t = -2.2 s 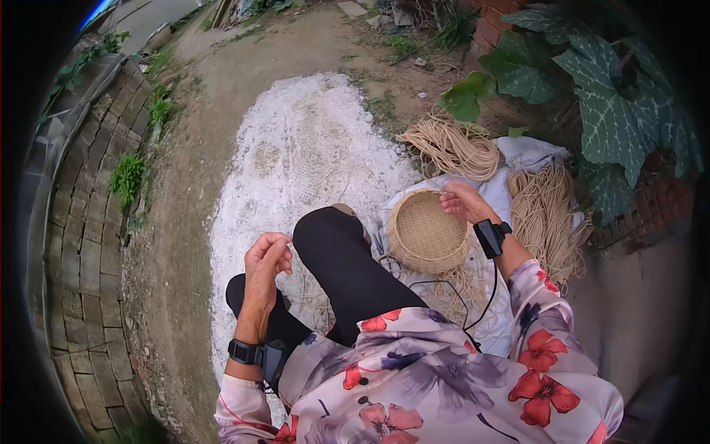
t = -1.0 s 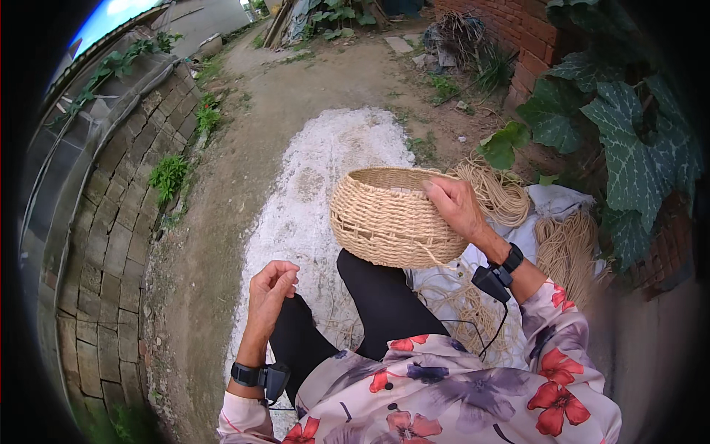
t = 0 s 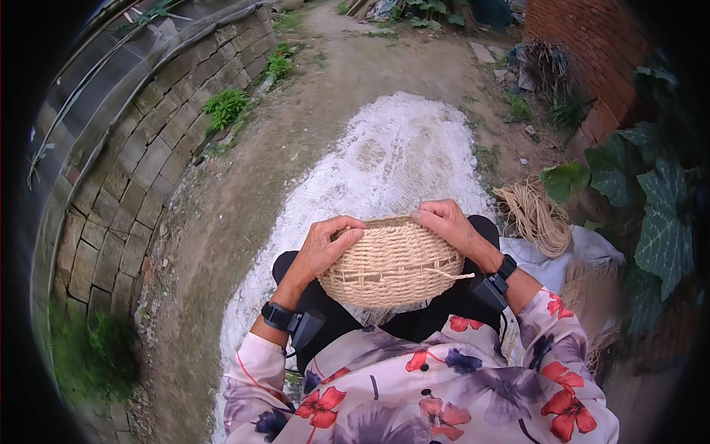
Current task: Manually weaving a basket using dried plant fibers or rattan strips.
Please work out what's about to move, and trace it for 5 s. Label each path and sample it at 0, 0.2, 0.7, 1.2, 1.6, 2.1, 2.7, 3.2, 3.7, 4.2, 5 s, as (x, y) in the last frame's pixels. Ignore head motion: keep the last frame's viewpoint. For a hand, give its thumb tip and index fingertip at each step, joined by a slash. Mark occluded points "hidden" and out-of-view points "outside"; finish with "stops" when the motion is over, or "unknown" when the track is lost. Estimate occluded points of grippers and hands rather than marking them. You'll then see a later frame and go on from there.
round woven basket: (390, 263) (388, 265) (383, 263) (395, 260) (403, 206) (383, 257) (382, 252) (375, 255) stops
long fiber strand: hidden hidden hidden hidden hidden hidden hidden hidden hidden (484, 321) (436, 273)
left hand: (359, 232)/(360, 230) (358, 236)/(360, 237) (362, 224)/(366, 230) (418, 228)/(405, 231) (377, 198)/(386, 188) (394, 286)/(402, 264) (352, 249)/(344, 236) (340, 251)/(334, 255) (324, 247)/(315, 251) (331, 257)/(326, 257) (430, 296)/(437, 300)
right hand: (415, 215)/(431, 231) (421, 216)/(427, 215) (439, 256)/(449, 268) (432, 310)/(450, 320) (445, 196)/(435, 198) (384, 216)/(390, 230) (427, 247)/(418, 243) (521, 245)/(518, 242) (495, 322)/(493, 324) (477, 332)/(476, 335) (442, 280)/(431, 258)

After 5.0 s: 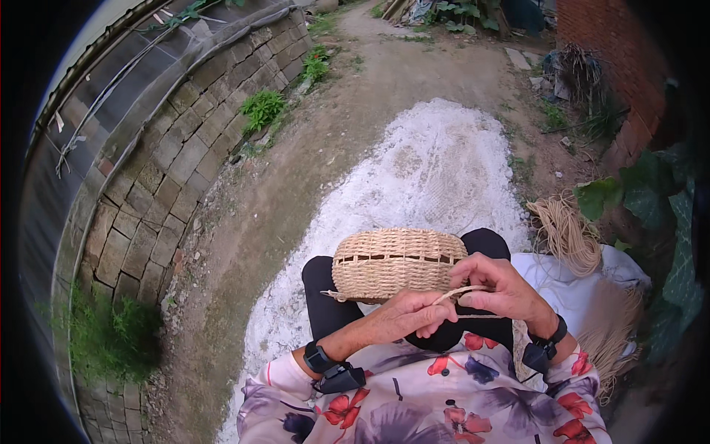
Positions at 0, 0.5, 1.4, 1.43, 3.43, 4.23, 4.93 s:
round woven basket: (397, 263) (397, 263) (397, 263) (397, 263) (397, 267) (409, 280) (411, 279)
long fiber strand: (457, 292) (343, 238) (362, 231) (353, 236) (337, 283) (328, 326) (326, 340)
left hand: (448, 315)/(456, 319) (221, 231)/(230, 235) (226, 222)/(235, 225) (224, 225)/(231, 228) (340, 293)/(342, 287) (395, 324)/(398, 321) (388, 336)/(387, 326)
right hand: (462, 299)/(454, 276) (594, 240)/(593, 244) (564, 230)/(562, 243) (573, 230)/(572, 242) (423, 288)/(418, 237) (473, 278)/(465, 268) (429, 250)/(429, 244)

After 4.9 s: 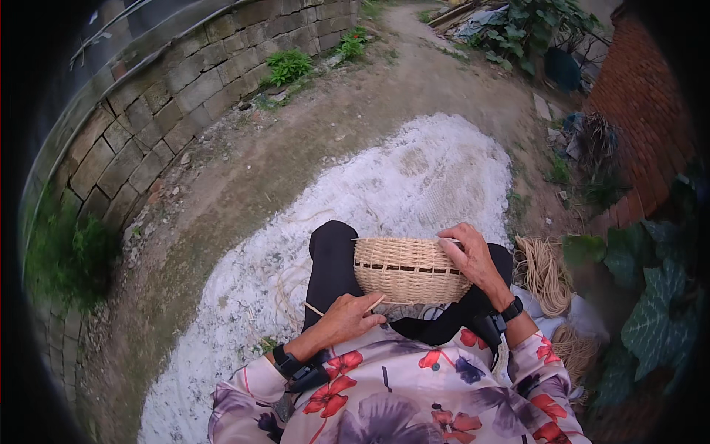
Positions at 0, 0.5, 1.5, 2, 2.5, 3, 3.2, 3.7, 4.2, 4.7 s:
round woven basket: (410, 270) (397, 255) (420, 264) (419, 263) (418, 261) (418, 263) (418, 262) (418, 263) (422, 262) (419, 240)
long fiber strand: (315, 310) (377, 212) (377, 205) (384, 259) (379, 260) (379, 260) (381, 260) (373, 245) (313, 253) (333, 269)
left hand: (382, 318)/(382, 308) (399, 207)/(393, 212) (399, 218)/(396, 215) (392, 263)/(397, 266) (390, 264)/(396, 261) (390, 265)/(397, 261) (392, 264)/(398, 264) (385, 245)/(396, 249) (398, 214)/(414, 218) (404, 218)/(417, 215)
right hand: (446, 245)/(444, 239) (442, 277)/(441, 280) (454, 272)/(438, 257) (455, 255)/(451, 241) (456, 265)/(448, 247) (450, 272)/(438, 256) (453, 271)/(438, 256) (449, 275)/(435, 261) (436, 283)/(461, 243) (458, 226)/(466, 214)

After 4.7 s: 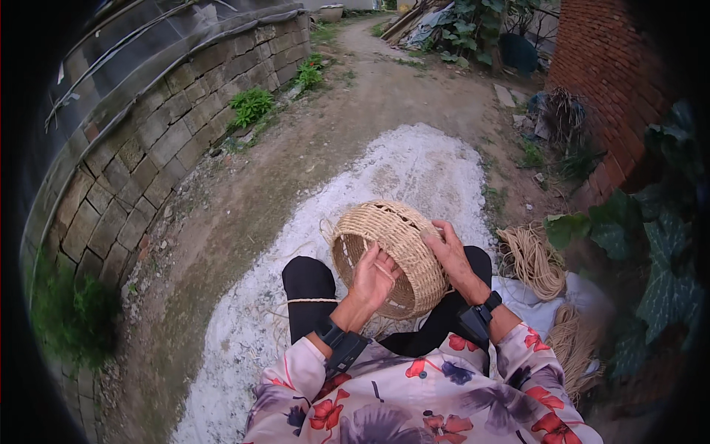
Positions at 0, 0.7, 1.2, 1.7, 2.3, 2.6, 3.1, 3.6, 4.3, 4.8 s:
round woven basket: (390, 258) (398, 272) (398, 277) (401, 269) (393, 273) (393, 274) (382, 270) stops
long fiber strand: (313, 300) (310, 334) (312, 331) (297, 301) (328, 265) (345, 272) (303, 291) (294, 283) (298, 284) (307, 282)
left hand: (370, 240)/(383, 235) (373, 307)/(389, 292) (352, 305)/(367, 292) (295, 285)/(312, 303) (329, 266)/(328, 272) (344, 273)/(346, 273) (371, 288)/(373, 295) (347, 270)/(344, 268) (354, 269)/(351, 268) (368, 271)/(370, 265)
right hand: (423, 238)/(432, 223) (365, 255)/(369, 220) (452, 248)/(441, 247) (442, 268)/(441, 262) (455, 259)/(451, 261) (443, 255)/(442, 246) (382, 296)/(379, 289) (402, 275)/(398, 260) (412, 273)/(408, 260) (390, 272)/(387, 268)

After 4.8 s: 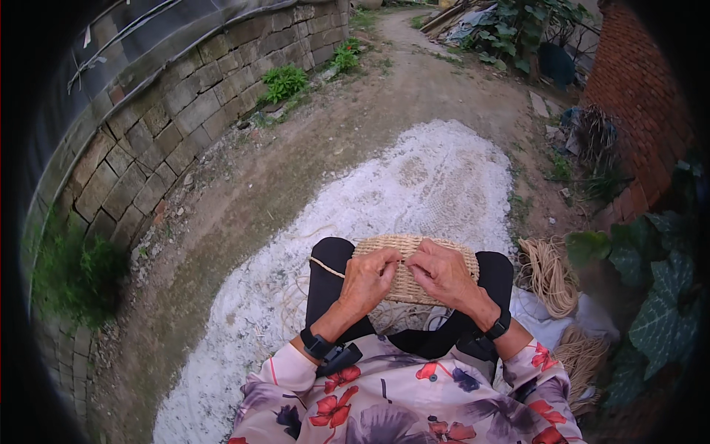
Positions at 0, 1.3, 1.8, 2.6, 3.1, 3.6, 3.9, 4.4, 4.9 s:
round woven basket: (410, 269) (422, 276) (419, 272) (419, 269) (421, 271) (427, 274) (427, 271) stops
long fiber strand: (327, 268) (336, 277) (334, 287) (346, 287) (404, 237) (350, 268) stops
left hand: (392, 264)/(395, 258) (423, 251)/(425, 250) (406, 264)/(407, 260) (413, 277)/(419, 247) (405, 241)/(406, 230) (422, 265)/(417, 261) (419, 272)/(418, 268) (430, 274)/(436, 269) (430, 275)/(429, 248)
right hand: (415, 269)/(412, 263) (442, 254)/(442, 252) (428, 267)/(429, 262) (434, 268)/(435, 266) (455, 263)/(457, 255) (447, 269)/(448, 265) (442, 272)/(443, 268) stops

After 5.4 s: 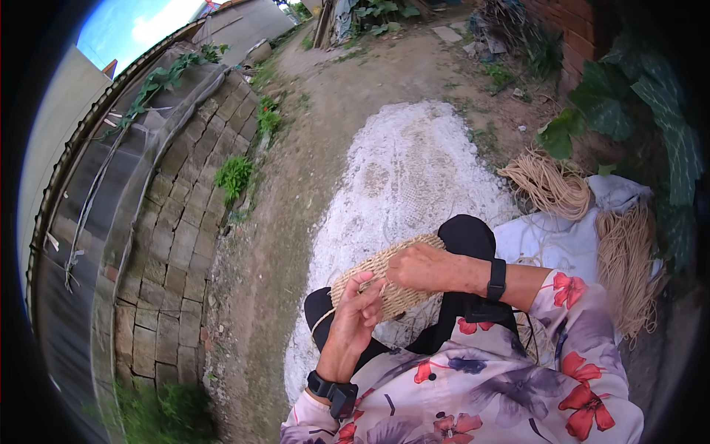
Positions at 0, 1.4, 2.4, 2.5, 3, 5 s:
left hand: (374, 292)/(367, 275) (384, 298)/(381, 268) (398, 272)/(399, 268) (398, 270)/(395, 266) (403, 274)/(399, 271) (355, 270)/(357, 269)
right hand: (406, 276)/(404, 274) (398, 277)/(399, 275) (411, 259)/(412, 253) (411, 258)/(416, 253) (412, 253)/(422, 265) (395, 289)/(392, 286)

